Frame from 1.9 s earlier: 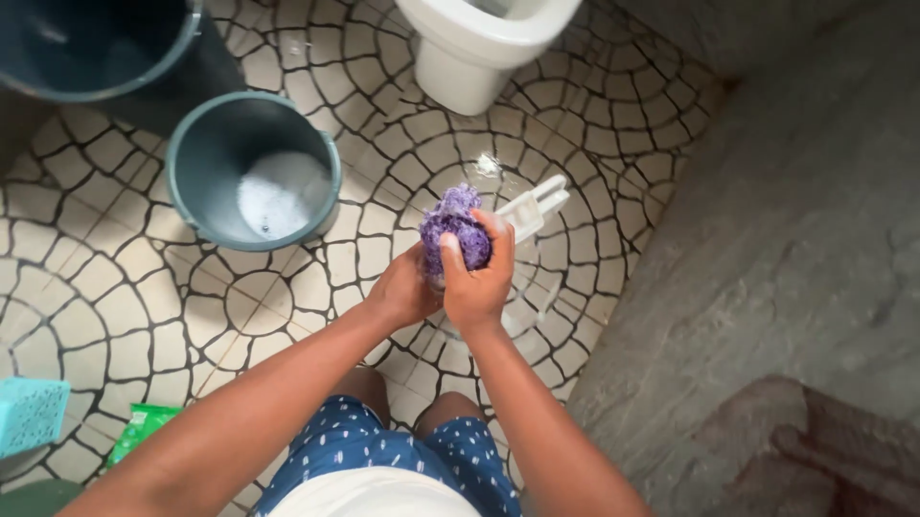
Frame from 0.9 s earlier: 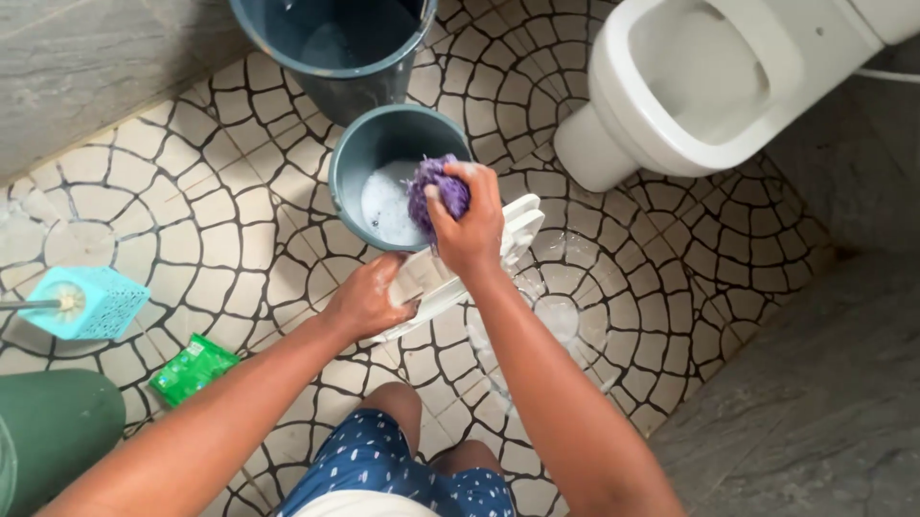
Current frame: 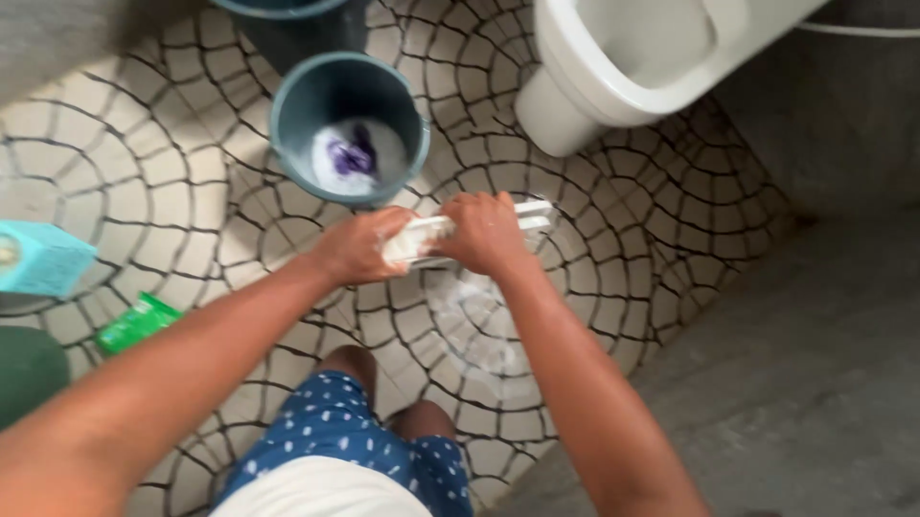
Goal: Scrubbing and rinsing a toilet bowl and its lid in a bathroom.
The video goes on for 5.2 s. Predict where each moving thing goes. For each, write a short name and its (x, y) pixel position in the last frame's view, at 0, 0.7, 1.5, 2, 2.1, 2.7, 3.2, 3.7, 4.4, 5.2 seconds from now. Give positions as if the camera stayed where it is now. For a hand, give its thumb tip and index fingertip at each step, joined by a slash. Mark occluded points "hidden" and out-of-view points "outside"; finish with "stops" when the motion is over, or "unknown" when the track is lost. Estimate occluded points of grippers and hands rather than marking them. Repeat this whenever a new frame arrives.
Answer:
white toilet seat with lid: (438, 234) (429, 229) (382, 198) (216, 219) (194, 218) (48, 135) outside outside outside outside
left hand: (406, 268)/(417, 218) (395, 263)/(415, 216) (344, 202)/(355, 199) (190, 235)/(125, 146) (198, 266)/(99, 203) (91, 184)/(41, 172) outside outside outside outside
right hand: (426, 252)/(444, 220) (415, 250)/(439, 224) (383, 211)/(398, 197) (254, 230)/(274, 235) (209, 221)/(234, 229) (46, 147)/(103, 159) outside outside outside outside

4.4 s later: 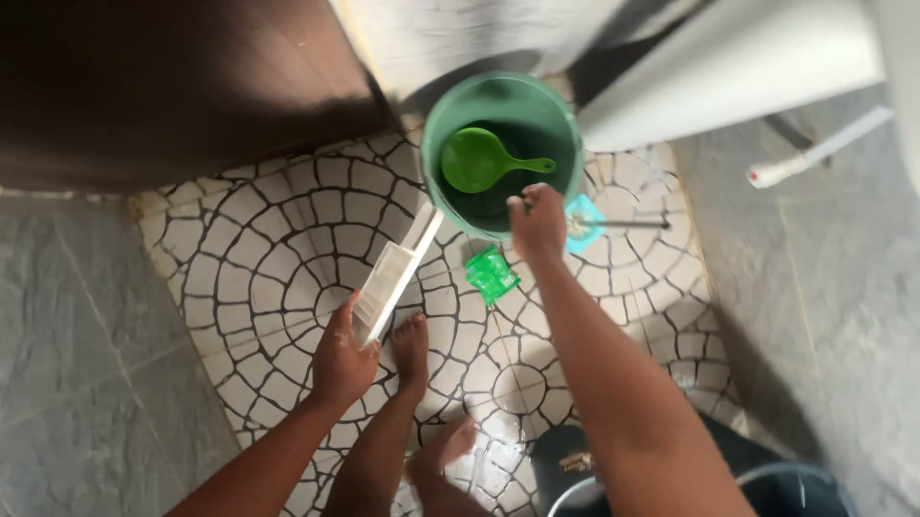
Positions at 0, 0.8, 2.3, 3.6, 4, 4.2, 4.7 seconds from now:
white toilet seat with lid: (388, 284) (367, 265) (496, 329) (754, 329) (792, 280) (805, 274) (788, 288)
green plastic water dipper: (476, 159) (487, 154) (598, 259) (909, 416) (878, 357) (866, 344) (895, 361)
left hand: (374, 341)/(356, 291) (374, 306)/(331, 274) (500, 375)/(456, 329) (705, 365)/(756, 322) (745, 318)/(792, 275) (759, 313)/(803, 271) (760, 325)/(773, 261)
right hand: (512, 199)/(528, 192) (534, 209)/(544, 165) (569, 342)/(574, 336) (836, 449)/(847, 442) (812, 384)/(838, 379) (796, 381)/(834, 369) (829, 417)/(838, 402)

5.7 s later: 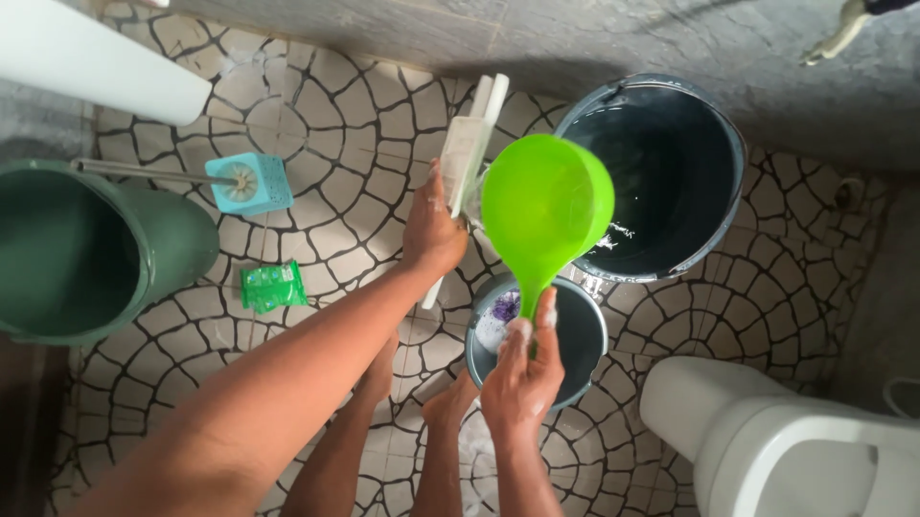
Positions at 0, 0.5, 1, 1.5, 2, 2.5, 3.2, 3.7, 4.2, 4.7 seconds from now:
white toilet seat with lid: (461, 172) (472, 177) (453, 145) (408, 125) (386, 154) (396, 158) (403, 167) (458, 176) (443, 188) (448, 195)
green plastic water dipper: (546, 205) (592, 149) (527, 145) (494, 146) (519, 142) (578, 139) (590, 152) (583, 183) (563, 174) (573, 134)
left hand: (459, 218)/(431, 159) (455, 205)/(491, 166) (455, 177)/(445, 117) (425, 146)/(362, 111) (412, 140)/(344, 172) (406, 135)/(331, 182) (416, 185)/(350, 132) (452, 224)/(427, 156) (437, 234)/(437, 166) (460, 226)/(438, 175)
right hand: (520, 323)/(550, 291) (566, 279)/(597, 243) (516, 278)/(539, 240) (491, 273)/(517, 239) (512, 272)/(531, 238) (548, 266)/(571, 233) (596, 214)/(598, 199) (582, 291)/(587, 260) (546, 290)/(559, 258) (554, 258)/(575, 228)

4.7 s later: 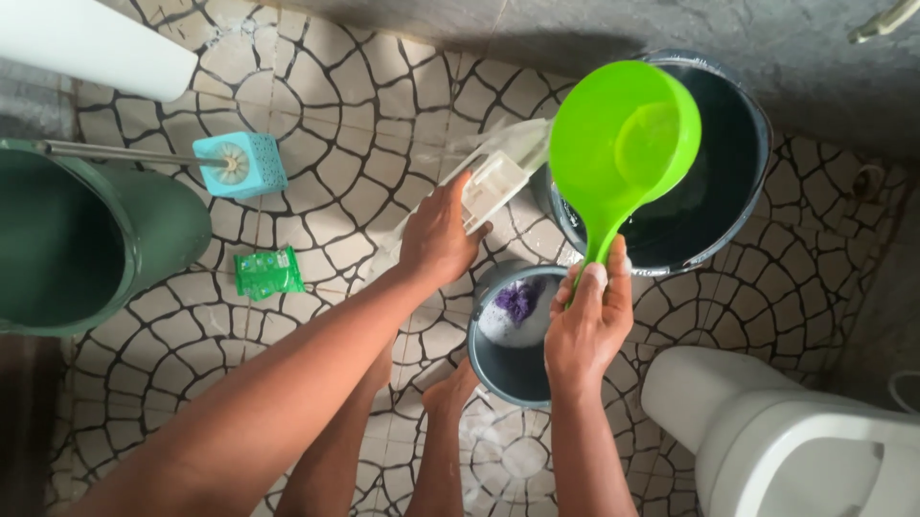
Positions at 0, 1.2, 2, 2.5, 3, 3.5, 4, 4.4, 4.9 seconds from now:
white toilet seat with lid: (474, 194) (359, 180) (379, 212) (395, 221) (393, 218) (387, 209) (388, 211) (381, 217) (380, 233)
green plastic water dipper: (622, 138) (474, 227) (455, 229) (635, 214) (593, 194) (555, 244) (560, 234) (594, 207) (659, 232)
left hand: (486, 228)/(466, 172) (372, 206)/(342, 207) (362, 250)/(374, 253) (359, 251)/(353, 252) (345, 260)/(375, 269) (338, 255)/(362, 260) (330, 258)/(362, 261) (326, 264)/(355, 268) (322, 274)/(348, 278)
right hand: (592, 271)/(614, 239) (496, 351)/(507, 312) (479, 350)/(490, 312) (607, 291)/(627, 270) (596, 264)/(600, 245) (566, 361)/(576, 329) (557, 353)/(570, 324) (586, 294)/(597, 275) (551, 269)/(589, 279)

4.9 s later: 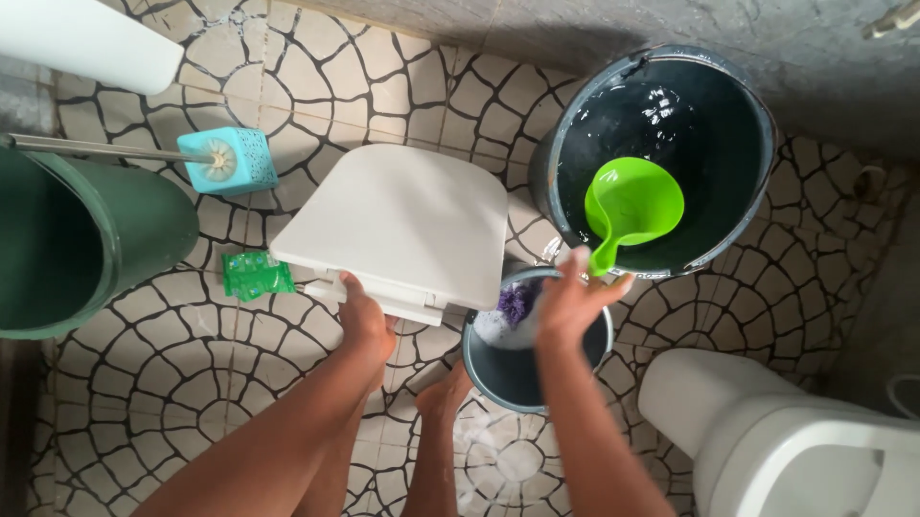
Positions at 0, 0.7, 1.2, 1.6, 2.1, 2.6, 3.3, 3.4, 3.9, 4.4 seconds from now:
white toilet seat with lid: (398, 230) (412, 223) (488, 186) (487, 189) (461, 197) (499, 225) (539, 209) (520, 204) (480, 239) (475, 234)
left hand: (344, 275)/(370, 277) (333, 283)/(360, 280) (403, 252)/(411, 268) (523, 229)/(475, 176) (460, 254)/(440, 222) (455, 312)/(448, 269) (474, 280)/(470, 238) (446, 267)/(446, 223) (474, 264)/(484, 236) (465, 262)/(463, 229)
right hand: (577, 257)/(619, 264) (461, 265)/(471, 257) (468, 262)/(497, 256) (482, 296)/(502, 288) (446, 324)/(468, 294) (511, 206)/(497, 205) (508, 278)/(515, 258) (503, 289)/(520, 258) (439, 338)/(466, 285) (623, 221)/(626, 216)

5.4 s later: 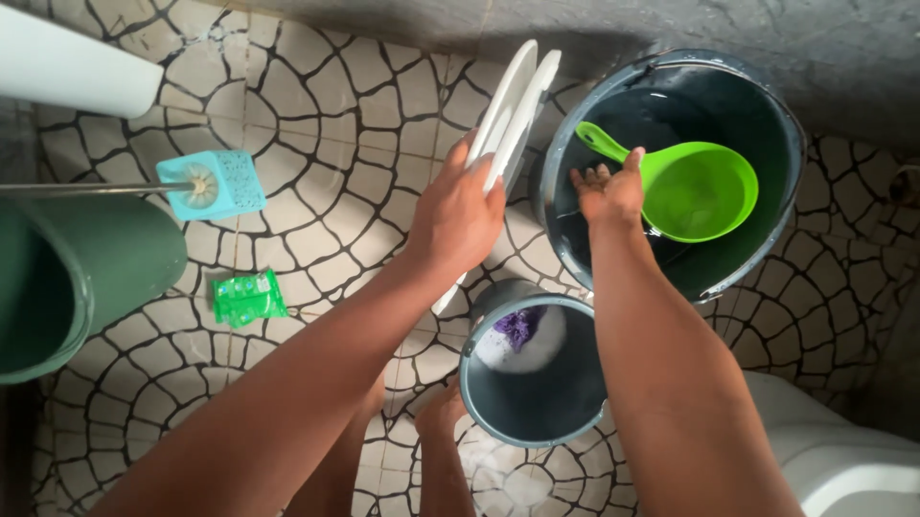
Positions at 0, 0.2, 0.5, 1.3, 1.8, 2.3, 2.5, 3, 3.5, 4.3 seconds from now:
white toilet seat with lid: (500, 155) (528, 142) (518, 146) (526, 168) (526, 174) (535, 176) (537, 197) (489, 202) (501, 159) (498, 167)
green plastic water dipper: (696, 191) (696, 191) (696, 191) (639, 168) (810, 345) hidden hidden hidden (589, 426) hidden
left hand: (498, 184)/(493, 158) (526, 181)/(524, 148) (519, 177)/(517, 146) (531, 198)/(530, 115) (508, 196)/(515, 130) (503, 230)/(552, 174) (502, 207)/(530, 155) (469, 180)/(464, 126) (443, 174)/(435, 102) (403, 158)/(379, 114)
right hand: (642, 150)/(617, 161) (631, 149)/(612, 145) (626, 141)/(604, 132) (605, 228)/(594, 234) (640, 368)/(626, 345) (583, 398)/(586, 351) (581, 383)/(586, 335) (544, 309)/(568, 256) (519, 353)/(543, 308) (456, 306)/(488, 258)

